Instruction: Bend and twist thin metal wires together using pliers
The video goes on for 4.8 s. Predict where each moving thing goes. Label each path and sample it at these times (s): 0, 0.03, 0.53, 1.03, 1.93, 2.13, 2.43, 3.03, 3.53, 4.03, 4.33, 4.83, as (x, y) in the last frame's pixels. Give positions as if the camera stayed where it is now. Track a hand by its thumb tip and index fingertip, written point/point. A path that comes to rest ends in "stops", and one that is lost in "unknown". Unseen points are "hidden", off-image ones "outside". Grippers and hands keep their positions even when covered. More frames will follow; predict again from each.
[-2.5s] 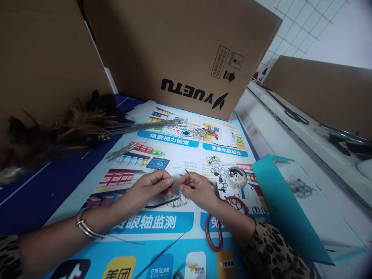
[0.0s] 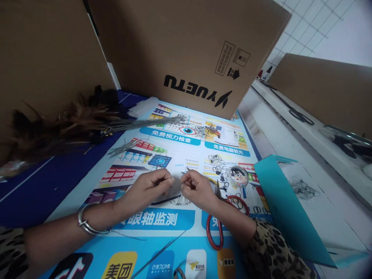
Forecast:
thin silver wire piece: (177, 187) (177, 187) (177, 187) (176, 187) (179, 189) (179, 189) (177, 189) (178, 189) (179, 189) (173, 187) (174, 184) (174, 178)
yellow-handled pliers: (209, 180) (209, 180) (209, 180) (209, 180) (209, 180) (209, 180) (209, 180) (209, 180) (209, 180) (209, 180) (209, 180) (197, 181)
left hand: (174, 180)/(170, 189) (174, 180)/(170, 188) (174, 183)/(171, 190) (172, 186)/(170, 191) (172, 192)/(180, 193) (175, 191)/(178, 193) (174, 190)/(172, 194) (174, 192)/(178, 194) (172, 187)/(178, 187) (176, 175)/(173, 178) (173, 173)/(170, 177) (168, 166)/(167, 170)
right hand: (183, 187)/(182, 184) (183, 187)/(182, 184) (183, 188)/(183, 185) (182, 188)/(182, 185) (182, 189)/(182, 185) (182, 189)/(181, 186) (182, 188)/(182, 186) (182, 187)/(183, 185) (182, 187)/(183, 185) (180, 187)/(181, 183) (185, 184)/(186, 177) (201, 194)/(203, 180)

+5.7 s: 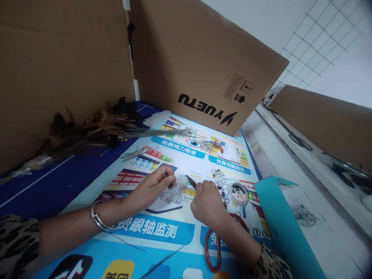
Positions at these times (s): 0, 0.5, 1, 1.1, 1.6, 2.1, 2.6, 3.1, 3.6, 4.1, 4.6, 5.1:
thin silver wire piece: (176, 188) (176, 190) (176, 189) (176, 189) (176, 191) (177, 193) (178, 195) (176, 196) stops
yellow-handled pliers: (195, 186) (197, 187) (195, 192) (196, 192) (195, 193) (196, 195) stops
left hand: (175, 175)/(173, 180) (175, 178)/(173, 182) (174, 182)/(174, 184) (173, 182)/(174, 183) (173, 186)/(176, 188) (173, 191)/(177, 192) (173, 193)/(178, 194) (173, 191)/(177, 192) (171, 186)/(173, 191) stops

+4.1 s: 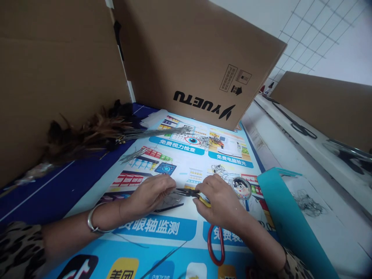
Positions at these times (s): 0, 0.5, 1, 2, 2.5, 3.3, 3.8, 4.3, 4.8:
left hand: (170, 187)/(175, 189) (170, 187)/(174, 189) (170, 186)/(173, 189) (169, 187)/(173, 189) (169, 189)/(175, 190) (169, 193)/(175, 194) (172, 182)/(174, 184) (178, 186)/(176, 188) (176, 185)/(173, 191)

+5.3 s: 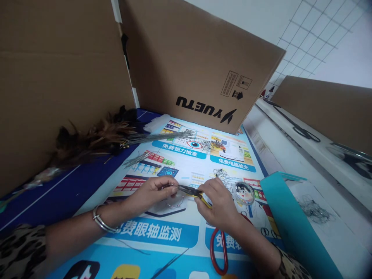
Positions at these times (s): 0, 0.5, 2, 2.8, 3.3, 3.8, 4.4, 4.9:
right hand: (197, 199)/(197, 192) (199, 198)/(200, 194) (199, 202)/(201, 199) (199, 202)/(201, 198) (200, 203)/(202, 201) (199, 203)/(201, 202) (199, 202)/(201, 200) (200, 202)/(201, 198)

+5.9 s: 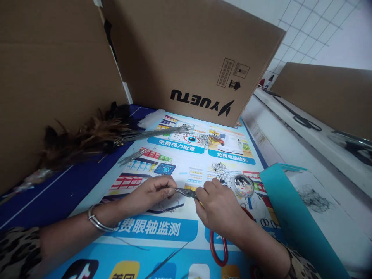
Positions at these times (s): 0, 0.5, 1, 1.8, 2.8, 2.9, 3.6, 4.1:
yellow-handled pliers: (194, 195) (194, 195) (195, 193) (190, 187) stops
left hand: (175, 189)/(173, 196) (175, 189)/(172, 195) (175, 188)/(172, 194) (174, 178)/(175, 181) (176, 186)/(175, 188) (177, 187)/(176, 188) (177, 187)/(179, 188) (173, 180)/(177, 177)
right hand: (198, 199)/(200, 198) (197, 200)/(199, 199) (196, 197)/(199, 196) (190, 193)/(192, 185) (185, 200)/(183, 194) (185, 200)/(184, 197) (184, 203)/(185, 207) (184, 203)/(184, 205)

